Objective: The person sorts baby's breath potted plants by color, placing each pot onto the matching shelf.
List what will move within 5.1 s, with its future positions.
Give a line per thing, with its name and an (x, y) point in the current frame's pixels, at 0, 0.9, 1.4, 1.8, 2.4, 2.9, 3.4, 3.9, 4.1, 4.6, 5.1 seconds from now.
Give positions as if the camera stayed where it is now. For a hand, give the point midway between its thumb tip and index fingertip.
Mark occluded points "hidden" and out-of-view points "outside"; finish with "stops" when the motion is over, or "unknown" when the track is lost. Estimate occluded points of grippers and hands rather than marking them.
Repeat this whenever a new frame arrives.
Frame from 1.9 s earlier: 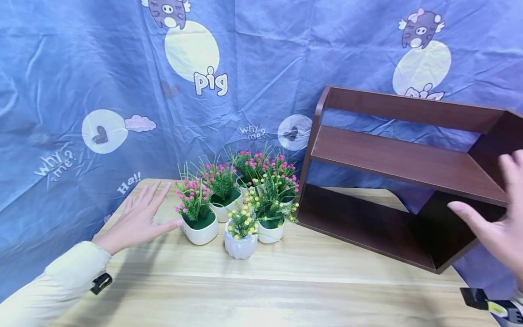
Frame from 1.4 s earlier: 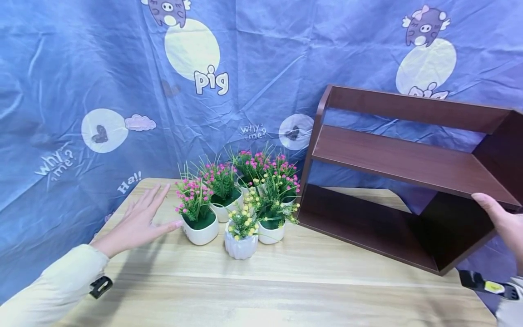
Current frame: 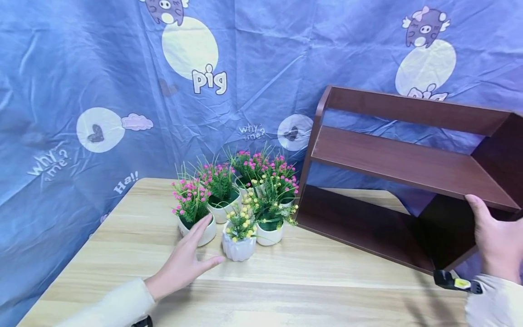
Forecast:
yellow flowers in ribbed white pot: (239, 241) (240, 241) (240, 241) (239, 242) (258, 243) (298, 222) (351, 183) (381, 153) (383, 145) (367, 138) (368, 135)
left hand: (220, 236) (237, 237) (241, 240) (240, 240) (258, 238) (299, 220) (353, 183) (381, 152) (382, 143) (369, 136) (370, 134)
right hand: (516, 189) (517, 191) (519, 191) (518, 191) (518, 191) (521, 192) (519, 193) outside stops

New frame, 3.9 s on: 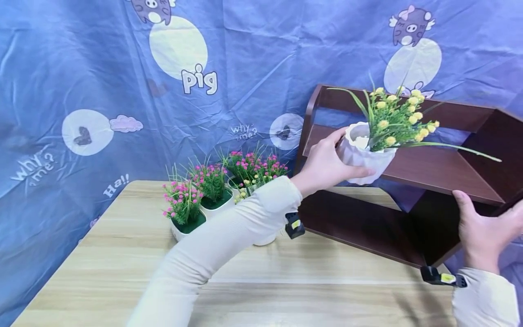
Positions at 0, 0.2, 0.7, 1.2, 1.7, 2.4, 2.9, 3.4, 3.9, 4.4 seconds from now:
yellow flowers in ribbed white pot: (371, 150) (372, 142) (358, 136) (358, 132) (359, 129) (358, 130) (366, 130) (392, 134) (415, 138) (424, 139)
left hand: (371, 148) (372, 140) (359, 133) (360, 132) (356, 129) (353, 135) (363, 142) (387, 150) (412, 160) (423, 166)

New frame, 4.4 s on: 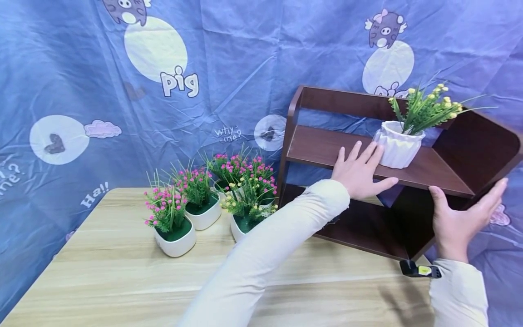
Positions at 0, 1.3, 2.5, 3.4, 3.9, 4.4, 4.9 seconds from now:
left hand: (401, 162) (314, 164) (222, 217) (241, 229) (244, 228) (247, 230) (248, 233)

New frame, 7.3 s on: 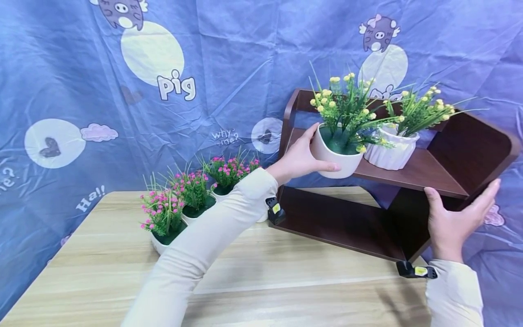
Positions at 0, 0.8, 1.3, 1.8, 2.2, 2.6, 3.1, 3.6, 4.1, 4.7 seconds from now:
yellow flowers in smooth white pot: (340, 140) (338, 139) (337, 137) (336, 134) (336, 129) stops
left hand: (334, 142) (331, 139) (330, 138) (331, 139) (330, 143) (330, 144) (331, 145) (330, 143) (327, 148) (282, 195)

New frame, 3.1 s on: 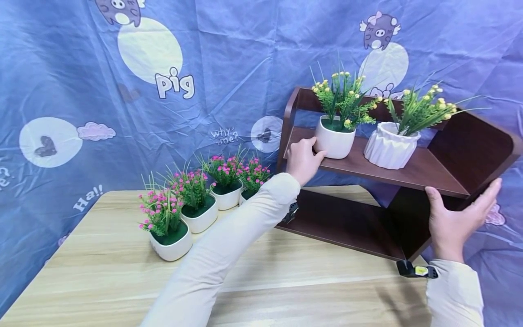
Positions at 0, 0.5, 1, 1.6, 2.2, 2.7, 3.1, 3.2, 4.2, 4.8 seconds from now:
pink flowers in white pot: (168, 232) (168, 232) (168, 232) (168, 232) (168, 232) (168, 232) (168, 232) (169, 235) (160, 230) (155, 230)
left hand: (331, 144) (331, 142) (328, 147) (282, 194) (223, 243) (185, 255) (167, 247) (167, 245) (159, 234) (152, 236)

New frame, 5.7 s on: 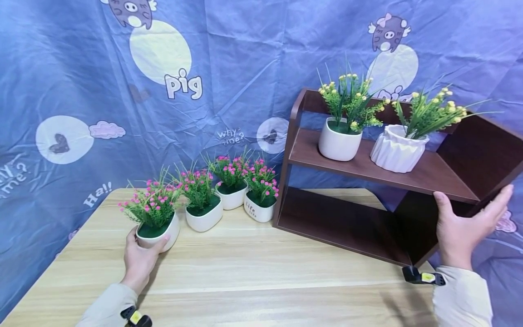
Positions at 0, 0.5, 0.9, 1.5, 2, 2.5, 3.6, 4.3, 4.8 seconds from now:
pink flowers in white pot: (154, 224) (141, 219) (146, 213) (183, 215) (225, 226) (265, 235) (312, 227) (317, 217) (316, 212)
left hand: (152, 234) (137, 228) (141, 221) (178, 224) (219, 234) (260, 243) (310, 233) (317, 223) (319, 220)

